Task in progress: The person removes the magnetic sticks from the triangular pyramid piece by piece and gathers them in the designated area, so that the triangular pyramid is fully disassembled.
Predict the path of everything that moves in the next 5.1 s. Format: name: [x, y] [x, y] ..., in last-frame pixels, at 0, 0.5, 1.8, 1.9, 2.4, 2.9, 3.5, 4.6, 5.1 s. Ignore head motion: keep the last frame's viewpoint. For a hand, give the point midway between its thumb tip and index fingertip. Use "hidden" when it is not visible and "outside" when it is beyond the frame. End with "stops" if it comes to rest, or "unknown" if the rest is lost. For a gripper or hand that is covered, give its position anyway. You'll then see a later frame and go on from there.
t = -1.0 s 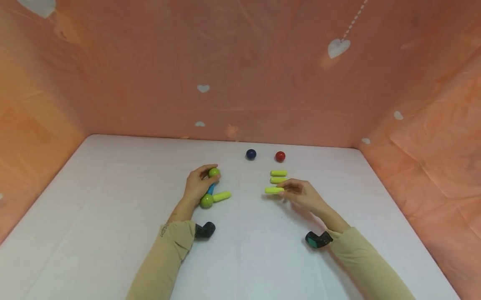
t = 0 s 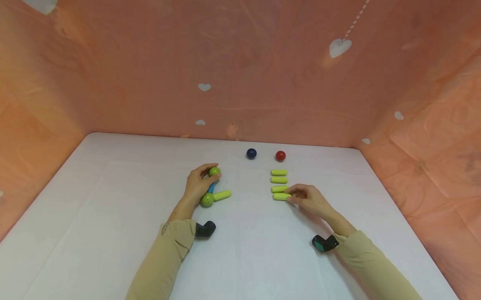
yellow-green magnetic stick: [222, 195] [222, 195] [222, 195] [222, 195] [222, 195] [225, 194] [232, 187] [239, 181] [242, 185]
blue magnetic stick: [212, 187] [212, 187] [212, 187] [212, 187] [212, 187] [215, 187] [223, 176] stops
green magnetic ball: [215, 172] [215, 172] [215, 172] [215, 172] [215, 172] [217, 172] [228, 166] [236, 169] [236, 169]
green magnetic ball: [207, 200] [207, 200] [207, 200] [207, 200] [207, 200] [209, 198] [217, 188] stops
right hand: [284, 196] [284, 195] [241, 188] [238, 188] [222, 192] [223, 194] [229, 188] [234, 182] [238, 186]

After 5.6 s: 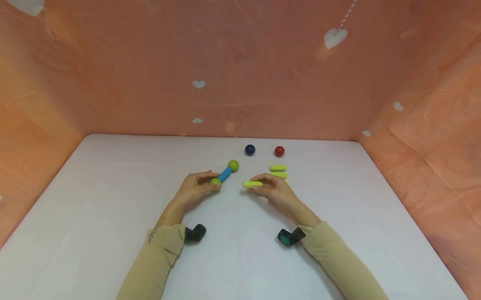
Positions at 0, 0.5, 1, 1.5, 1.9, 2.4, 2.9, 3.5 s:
yellow-green magnetic stick: [282, 192] [282, 192] [282, 192] [281, 190] [281, 186] [280, 183] stops
yellow-green magnetic stick: [253, 184] [271, 191] [280, 200] [282, 197] [283, 192] stops
green magnetic ball: [233, 166] [235, 167] [236, 169] [238, 171] [239, 177] stops
right hand: [249, 186] [268, 192] [277, 201] [280, 198] [280, 193] [280, 189] [270, 178] [240, 176]

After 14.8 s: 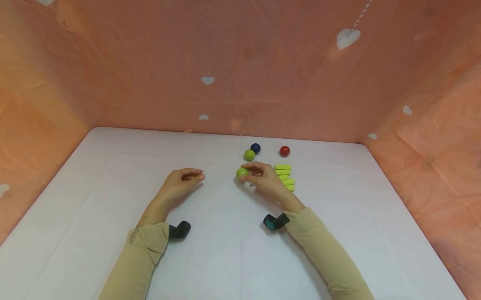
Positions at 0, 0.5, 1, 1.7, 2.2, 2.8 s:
green magnetic ball: [242, 173] [257, 160] [262, 156] stops
right hand: [238, 173] [254, 159] [259, 154] [258, 154] [257, 154] [262, 153]

